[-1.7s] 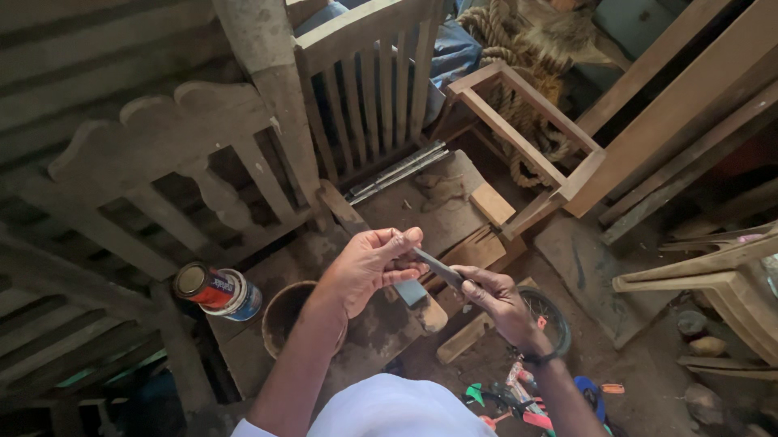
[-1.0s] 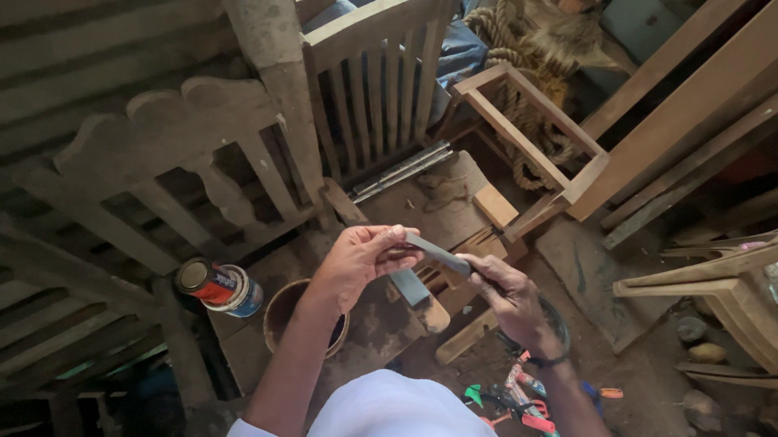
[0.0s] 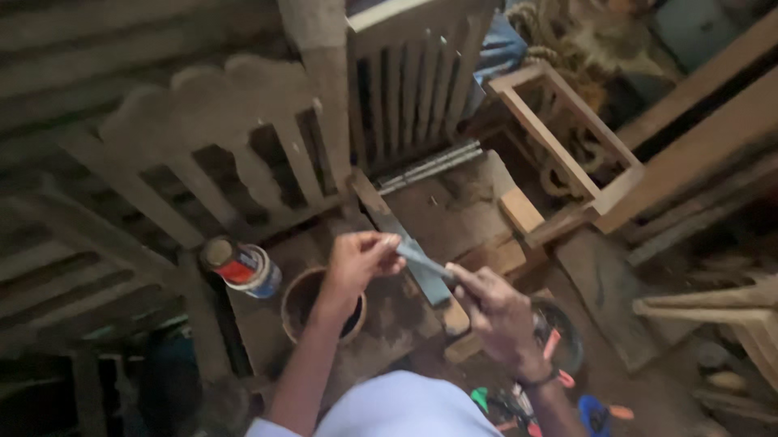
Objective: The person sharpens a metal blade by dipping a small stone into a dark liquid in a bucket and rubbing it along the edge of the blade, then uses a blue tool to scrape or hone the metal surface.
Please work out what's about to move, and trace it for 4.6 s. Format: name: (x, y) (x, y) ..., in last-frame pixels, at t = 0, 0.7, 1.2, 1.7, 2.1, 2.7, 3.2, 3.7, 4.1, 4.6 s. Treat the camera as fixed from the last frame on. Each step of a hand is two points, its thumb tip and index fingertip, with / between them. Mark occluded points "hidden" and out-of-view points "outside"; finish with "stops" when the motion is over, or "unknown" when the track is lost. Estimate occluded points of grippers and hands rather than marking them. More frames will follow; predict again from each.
narrow dark-handled chisel: (452, 278) (383, 354) (377, 316) (418, 334) (485, 314) (489, 314) (469, 312) (466, 303) (469, 303) (472, 288)
left hand: (390, 238)/(398, 244) (327, 331)/(332, 332) (343, 302)/(347, 287) (374, 321)/(379, 295) (451, 321)/(449, 283) (443, 313)/(440, 284) (428, 252)/(435, 259) (415, 245)/(422, 256) (407, 240)/(414, 253) (412, 232)/(416, 244)
right hand: (460, 291)/(453, 264) (392, 372)/(386, 355) (369, 318)/(365, 314) (411, 344)/(404, 327) (485, 328)/(470, 307) (488, 325)/(474, 308) (474, 336)/(465, 295) (475, 333)/(465, 294) (477, 331)/(469, 296) (482, 312)/(473, 286)

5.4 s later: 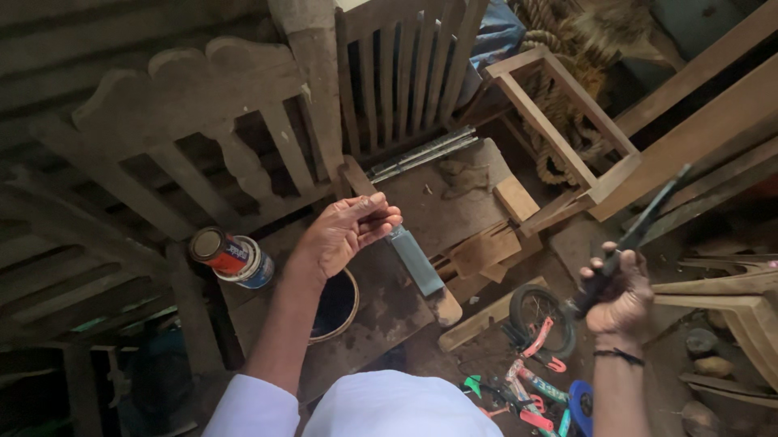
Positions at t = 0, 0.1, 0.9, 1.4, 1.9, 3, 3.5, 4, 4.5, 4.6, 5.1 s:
narrow dark-handled chisel: (625, 246) (634, 253) (499, 287) (487, 296) (477, 290) (464, 300) (381, 282) (291, 283) (284, 292) (283, 295) (253, 293)
left hand: (374, 194)/(385, 206) (377, 194)/(386, 208) (441, 207)/(446, 228) (433, 221)/(442, 236) (443, 223)/(455, 216) (442, 220)/(450, 224) (384, 238)/(393, 245) (312, 282)/(306, 278) (308, 288)/(295, 281) (307, 285)/(294, 279) (271, 302)/(261, 306)
right hand: (632, 256)/(630, 249) (644, 261)/(639, 253) (492, 284)/(489, 277) (488, 288)/(484, 282) (485, 284)/(479, 281) (476, 288)/(468, 289) (404, 269)/(398, 253) (399, 296)/(395, 278) (420, 303)/(412, 290) (412, 302)/(405, 289) (407, 284)/(400, 272)

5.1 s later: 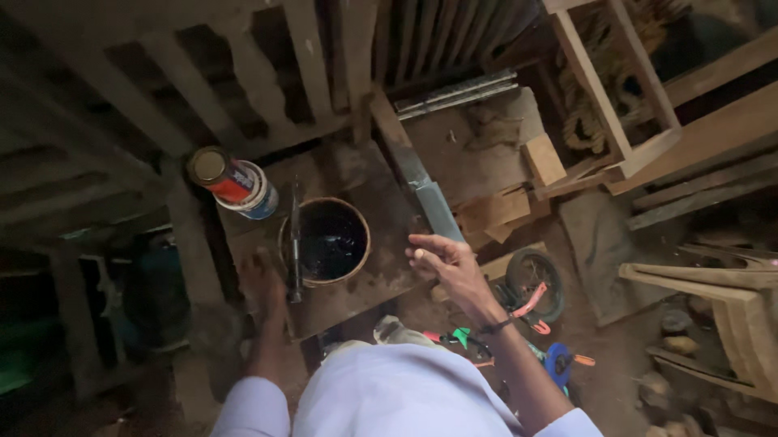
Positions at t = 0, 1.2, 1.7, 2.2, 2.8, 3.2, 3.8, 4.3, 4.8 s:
wide chisel with blue collar and wooden handle: hidden hidden hidden hidden (286, 294) (404, 265) (471, 268) (479, 271) (508, 286)
left hand: (262, 249)/(249, 252) (291, 302)/(262, 302) (305, 319)/(268, 310) (303, 309)/(254, 312) (312, 311)/(315, 308) (360, 248)/(377, 269) (333, 243)/(329, 252) (430, 215)/(433, 204) (467, 189)/(484, 196)
right hand: (419, 252)/(411, 239) (402, 292)/(393, 281) (405, 299)/(397, 289) (397, 290)/(389, 280) (371, 290)/(359, 283) (395, 277)/(388, 261) (477, 274)/(463, 261) (487, 284)/(468, 259) (520, 294)/(487, 280)

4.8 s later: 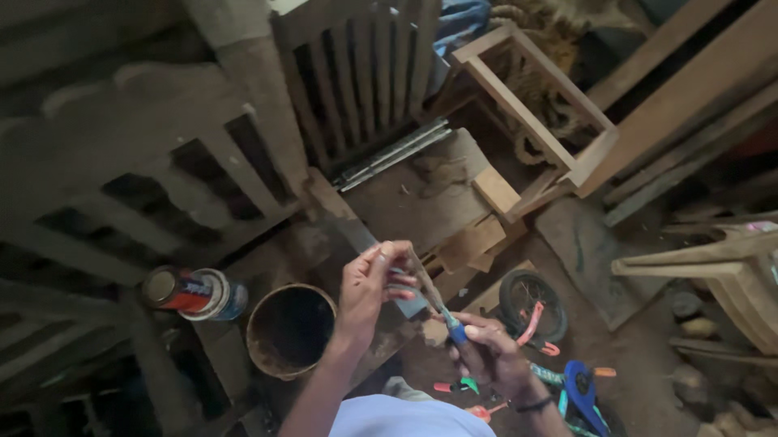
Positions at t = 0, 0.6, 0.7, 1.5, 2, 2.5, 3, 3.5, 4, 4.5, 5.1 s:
wide chisel with blue collar and wooden handle: (453, 327) (472, 339) (469, 334) (433, 303) (435, 306) (436, 306) (434, 310) (438, 315) (435, 309) (450, 321) (429, 295)
left hand: (388, 248)/(408, 249) (455, 260)/(458, 256) (450, 251)/(454, 241) (418, 303)/(403, 279) (420, 301)/(401, 279) (421, 305)/(404, 277) (417, 307)/(403, 281) (417, 309)/(404, 283) (415, 304)/(396, 278) (427, 316)/(410, 287) (410, 297)/(393, 270)
right hand: (472, 329)/(443, 319) (471, 340)/(462, 363) (473, 329)/(457, 352) (448, 304)/(436, 297) (449, 302)/(435, 298) (448, 307)/(433, 298) (446, 311)/(432, 303) (444, 311)/(426, 305) (441, 303)/(434, 306) (456, 310)/(436, 309) (437, 292)/(425, 296)

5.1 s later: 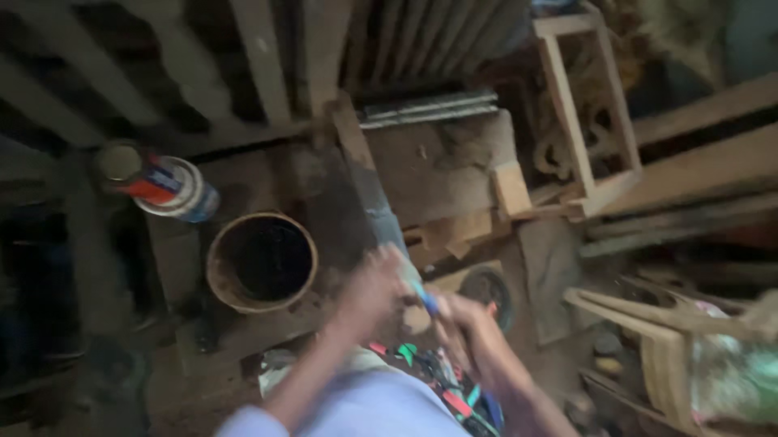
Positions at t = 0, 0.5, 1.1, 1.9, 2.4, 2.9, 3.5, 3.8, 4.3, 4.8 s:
wide chisel with blue collar and wooden handle: (428, 301) (426, 325) (414, 284) (430, 330) (426, 321) (433, 304) (431, 334) (425, 306) (428, 334) (424, 358)
left hand: (404, 293)/(394, 256) (387, 322)/(399, 305) (383, 275)/(394, 258) (409, 311)/(407, 295) (404, 303)/(412, 289) (414, 287)/(418, 259) (400, 313)/(409, 286) (405, 268)/(401, 286) (407, 294)/(403, 293) (401, 336)/(405, 301)
right hand: (443, 307)/(425, 302) (440, 324)/(413, 318) (438, 297)/(419, 286) (446, 343)/(427, 319) (443, 333)/(424, 309) (449, 316)/(427, 296) (446, 346)/(425, 323) (444, 316)/(421, 299) (440, 345)/(423, 326) (436, 364)/(422, 347)

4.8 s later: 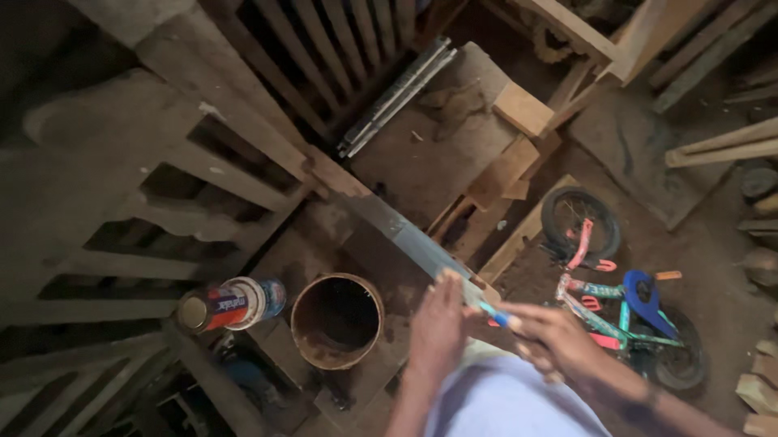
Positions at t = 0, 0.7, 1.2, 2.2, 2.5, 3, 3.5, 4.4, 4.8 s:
wide chisel with blue collar and wooden handle: (500, 318) (450, 266) (469, 276) (509, 320) (444, 276) (437, 270) (446, 273) (509, 332) (454, 288)
left hand: (468, 308)/(454, 275) (423, 263)/(413, 239) (444, 273)/(431, 245) (469, 312)/(457, 279) (422, 273)/(409, 244) (414, 267)/(402, 238) (422, 273)/(411, 240) (474, 307)/(455, 290) (433, 283)/(414, 255)
right hand: (510, 320)/(494, 308) (463, 269)/(443, 259) (484, 282)/(462, 272) (515, 321)/(496, 311) (459, 282)/(440, 271) (454, 276)/(435, 266) (459, 278)/(438, 268) (520, 335)/(500, 323) (466, 298)/(440, 285)

